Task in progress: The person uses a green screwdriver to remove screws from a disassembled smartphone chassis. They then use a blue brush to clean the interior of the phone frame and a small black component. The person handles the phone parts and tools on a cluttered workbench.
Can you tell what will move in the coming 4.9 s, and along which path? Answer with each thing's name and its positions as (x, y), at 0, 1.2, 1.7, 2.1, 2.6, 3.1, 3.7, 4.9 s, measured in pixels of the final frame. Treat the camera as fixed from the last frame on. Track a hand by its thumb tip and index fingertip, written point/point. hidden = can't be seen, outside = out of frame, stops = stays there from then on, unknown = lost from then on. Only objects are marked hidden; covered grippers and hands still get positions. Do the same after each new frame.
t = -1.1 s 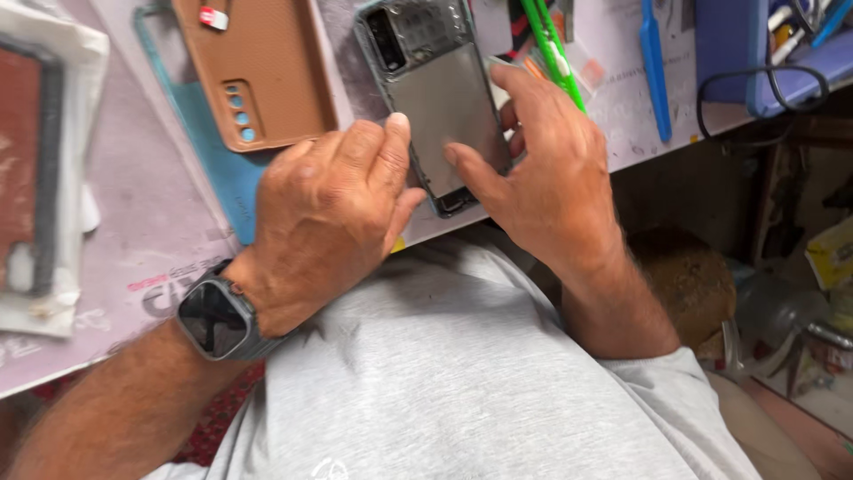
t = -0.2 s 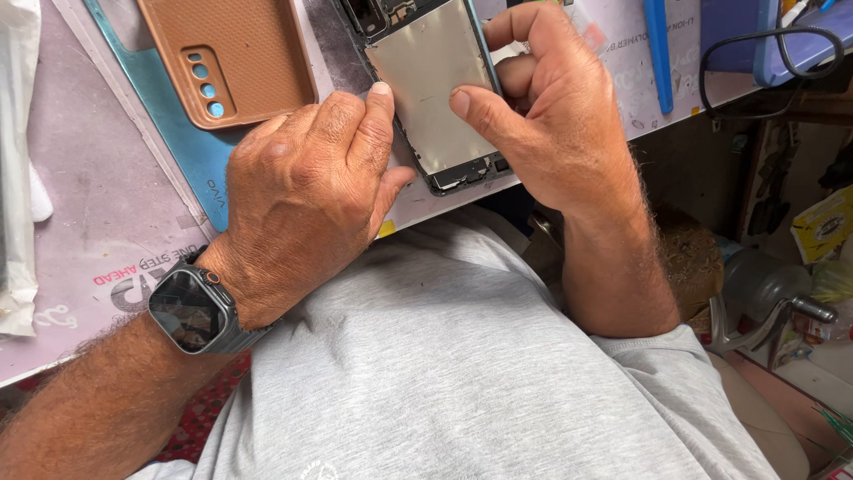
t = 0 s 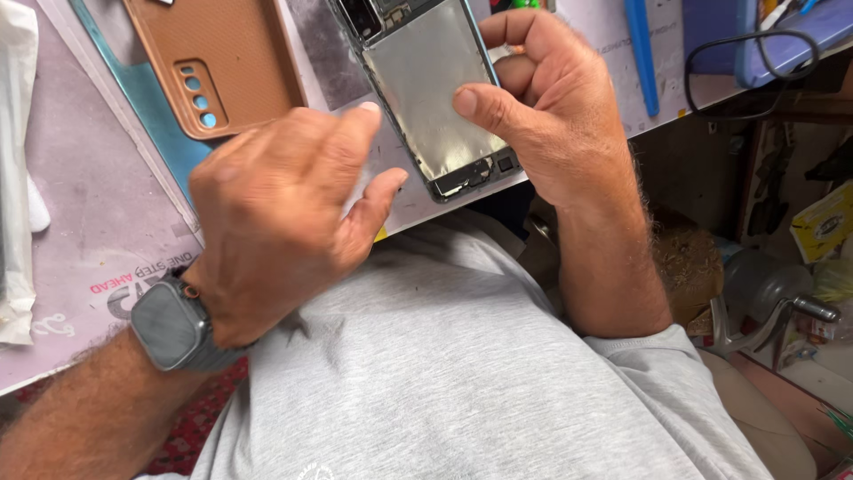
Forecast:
phone midframe with grey sheet: (429, 83) (384, 108) (388, 113) (390, 110) (395, 101) (397, 88) (396, 93) (405, 83)
smartphone chassis with battery: (429, 83) (386, 108) (387, 113) (390, 109) (394, 100) (397, 87) (398, 93) hidden
brown phone case: (220, 51) (220, 51) (220, 51) (239, 59) (185, 56) (72, 44) outside outside
left hand: (404, 182)/(373, 105) (325, 69)/(320, 44) (265, 38)/(252, 24) (239, 76)/(188, 37) (224, 145)/(169, 71) (324, 146)/(303, 32) (339, 131)/(323, 5) (306, 55)/(289, 76)
right hand: (458, 96)/(466, 39) (450, 112)/(412, 77) (450, 101)/(417, 80) (452, 100)/(420, 74) (451, 96)/(419, 65) (433, 88)/(427, 60) (386, 182)/(435, 51) (423, 158)/(458, 43)

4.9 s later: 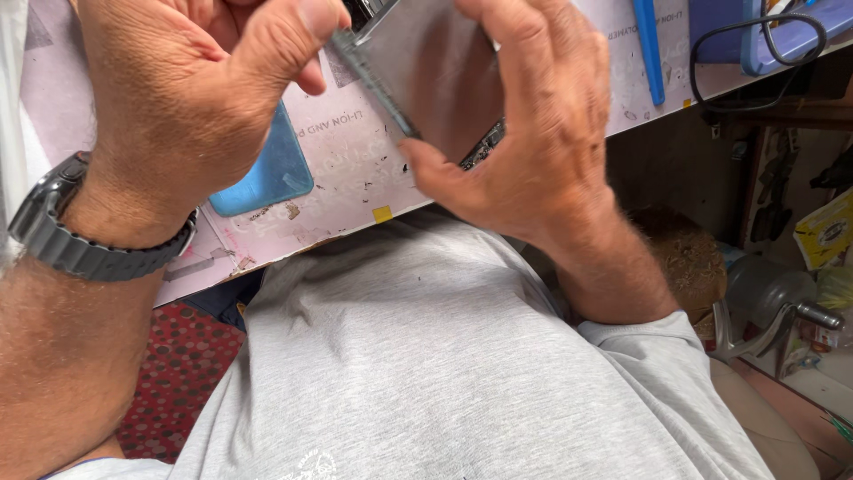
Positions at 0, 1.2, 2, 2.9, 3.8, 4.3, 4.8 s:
phone midframe with grey sheet: (420, 56) (293, 36) outside outside stops
smartphone chassis with battery: hidden (425, 61) (425, 61) (425, 61) (388, 45) (385, 58) (389, 65)
lime green screwdriver: outside outside outside outside (501, 14) (557, 124) (543, 129)
left hand: (320, 21)/(302, 44) outside/(238, 20) outside (461, 192)/(442, 69) (400, 187)/(400, 107) (413, 195)/(409, 134) (409, 197)/(411, 130)
right hand: (434, 139)/(475, 15) (590, 47)/(606, 28) (590, 21)/(626, 15) (573, 38)/(594, 7) unknown

